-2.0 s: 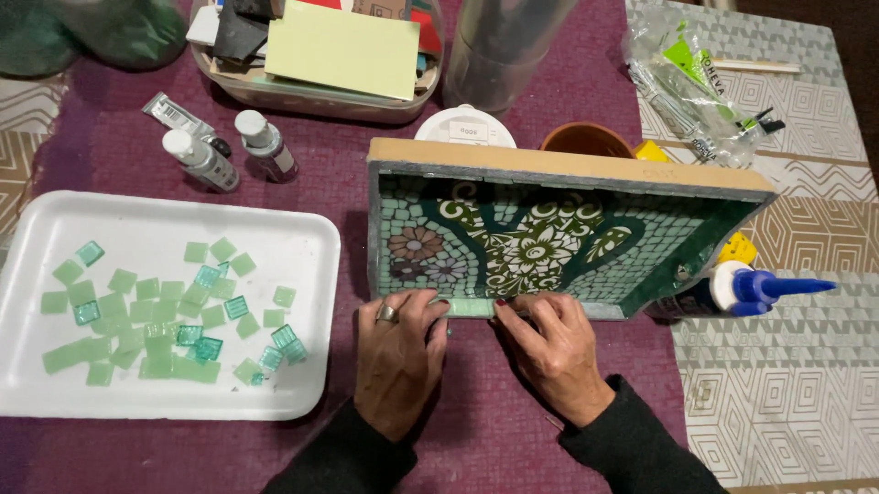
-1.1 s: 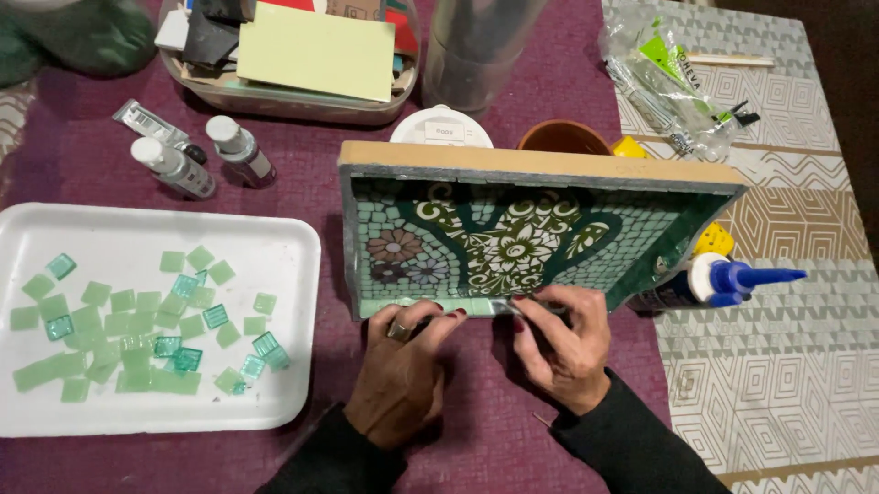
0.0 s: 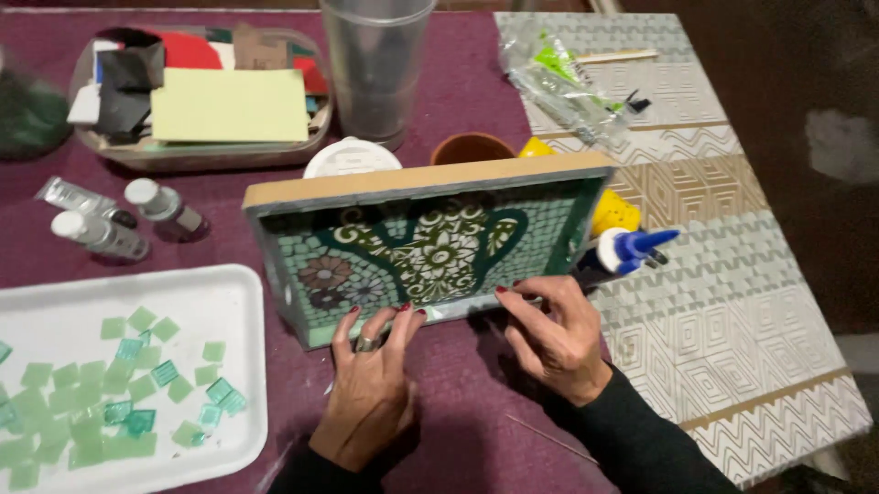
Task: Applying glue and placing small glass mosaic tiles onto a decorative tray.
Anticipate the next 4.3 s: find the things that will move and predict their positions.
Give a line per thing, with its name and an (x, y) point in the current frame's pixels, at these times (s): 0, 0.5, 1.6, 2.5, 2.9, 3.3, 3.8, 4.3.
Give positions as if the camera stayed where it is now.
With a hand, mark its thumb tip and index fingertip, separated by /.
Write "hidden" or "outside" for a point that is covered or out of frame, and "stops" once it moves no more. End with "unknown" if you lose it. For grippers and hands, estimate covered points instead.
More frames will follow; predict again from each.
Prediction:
yellow glue bottle: (608, 210) (608, 210) (756, 421) (745, 344) (665, 362) (664, 318) (757, 354) (655, 338)
thin wooden skewer: (556, 440) (556, 440) hidden (530, 445) (535, 489) (295, 396) (285, 367) (300, 394)
left hand: (406, 376)/(412, 312) (410, 371)/(416, 309) (473, 418)/(464, 388) (465, 398)/(480, 377) (497, 482)/(492, 476) (259, 472)/(266, 437) (335, 430)/(283, 401) (450, 355)/(446, 331)
right hand: (507, 324)/(500, 293) (608, 218)/(623, 167) (666, 397)/(658, 327) (656, 337)/(651, 258) (684, 330)/(701, 250) (726, 314)/(748, 256) (655, 346)/(653, 276) (584, 345)/(618, 274)

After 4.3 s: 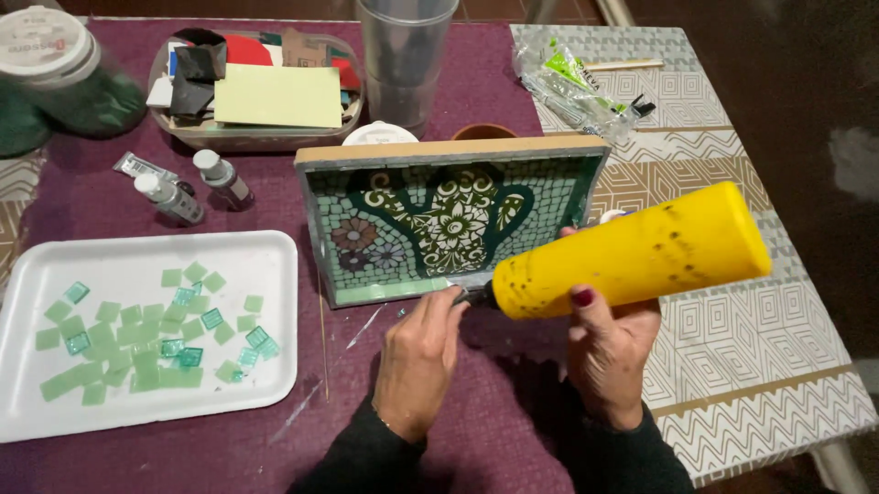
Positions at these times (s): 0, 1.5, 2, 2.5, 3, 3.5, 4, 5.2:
yellow glue bottle: (625, 257) (541, 234) (527, 243) (520, 243) stops
left hand: (460, 312)/(457, 289) (442, 279)/(474, 243) (487, 284)/(484, 234) (473, 284)/(483, 242) (464, 287)/(483, 242) (470, 286)/(482, 242) (472, 289)/(482, 242) (482, 270)/(483, 240)
right hand: (576, 291)/(608, 233) (485, 272)/(526, 229) (470, 281)/(514, 229) (477, 275)/(494, 235) (537, 255)/(486, 235) (514, 257)/(488, 228) (499, 262)/(494, 224) (546, 239)/(502, 225)

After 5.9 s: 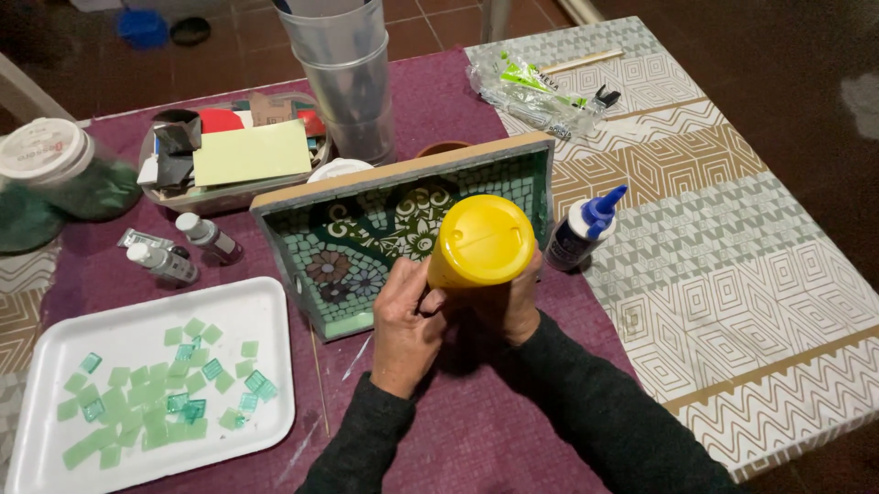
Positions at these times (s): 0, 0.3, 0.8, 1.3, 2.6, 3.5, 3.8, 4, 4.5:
yellow glue bottle: (481, 248) (477, 243) (481, 238) (481, 237) (496, 227) (491, 226) stops
left hand: (436, 287)/(450, 248) (432, 287)/(448, 249) (441, 283)/(448, 250) (444, 282)/(450, 251) (451, 288)/(454, 265) (451, 282)/(458, 248) (446, 283)/(457, 250) (448, 280)/(463, 249) (450, 290)/(459, 263)
right hand: (461, 257)/(469, 241) (435, 261)/(462, 237) (421, 261)/(467, 229) (423, 276)/(475, 240) (425, 274)/(484, 228) (431, 274)/(480, 228) (433, 267)/(490, 220) (439, 262)/(490, 227) (438, 267)/(482, 222)

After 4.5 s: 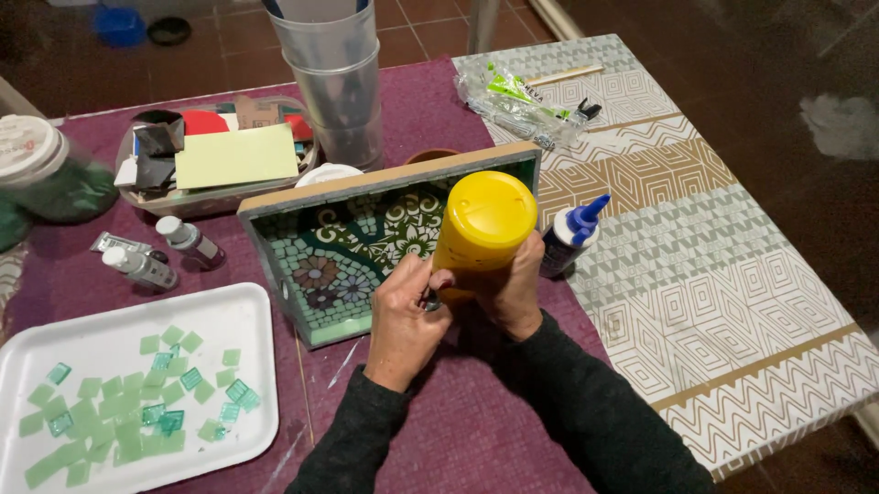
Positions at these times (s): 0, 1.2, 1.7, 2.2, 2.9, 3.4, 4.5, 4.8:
left hand: (442, 295)/(452, 268) (440, 284)/(452, 272) (442, 290)/(462, 266) (443, 296)/(450, 294) (447, 296)/(459, 281) (446, 294)/(451, 293) stops
right hand: (430, 272)/(473, 227) (432, 264)/(469, 235) (442, 263)/(464, 239) (441, 262)/(463, 241) (464, 237)/(477, 239) (475, 226)/(481, 233) stops

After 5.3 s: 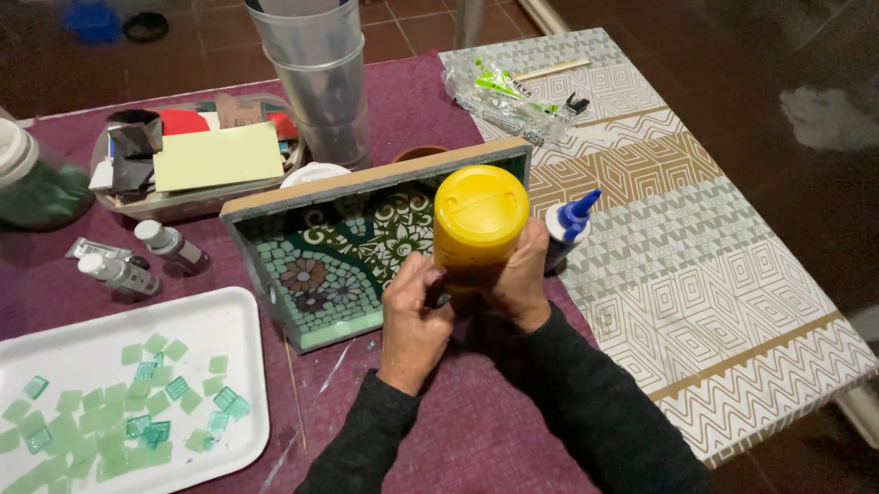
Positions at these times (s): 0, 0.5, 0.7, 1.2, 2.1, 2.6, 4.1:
yellow glue bottle: (478, 222) (480, 221) (484, 220) (486, 221) (538, 222) stops
left hand: (447, 296)/(452, 288) (444, 298)/(453, 280) (442, 298)/(453, 282) (442, 299)/(455, 251) (501, 291)/(496, 245) (494, 276)/(483, 260) (495, 282)/(487, 263)
right hand: (452, 236)/(478, 233) (457, 235)/(478, 228) (455, 231)/(480, 230) (425, 274)/(473, 219) (485, 269)/(529, 212) (478, 268)/(516, 220) (481, 266)/(522, 217)

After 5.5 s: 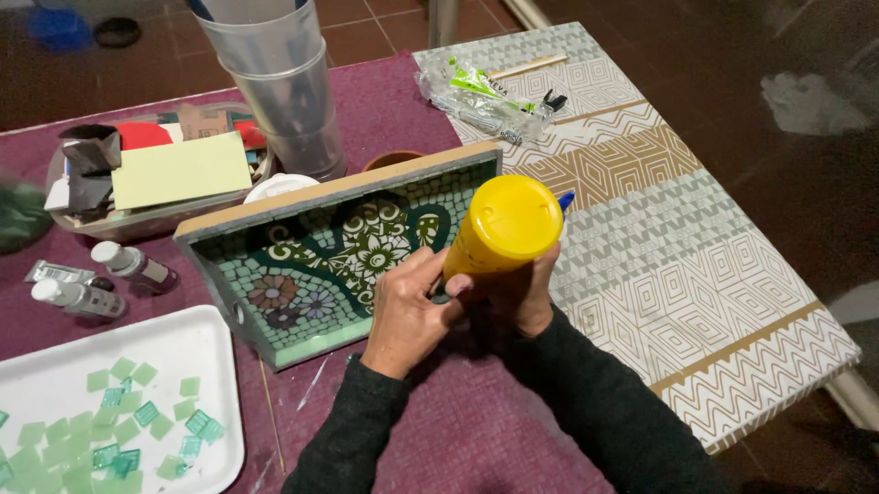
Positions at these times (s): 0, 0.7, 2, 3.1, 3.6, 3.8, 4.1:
left hand: (476, 276)/(451, 287) (476, 276)/(447, 293) (468, 279)/(445, 297) (467, 277)/(444, 300) (462, 284)/(442, 298) stops
right hand: (454, 280)/(486, 228) (456, 251)/(477, 220) (457, 243)/(492, 209) (458, 256)/(498, 216) (453, 256)/(481, 228) (455, 246)/(478, 228) (479, 229)/(490, 224)

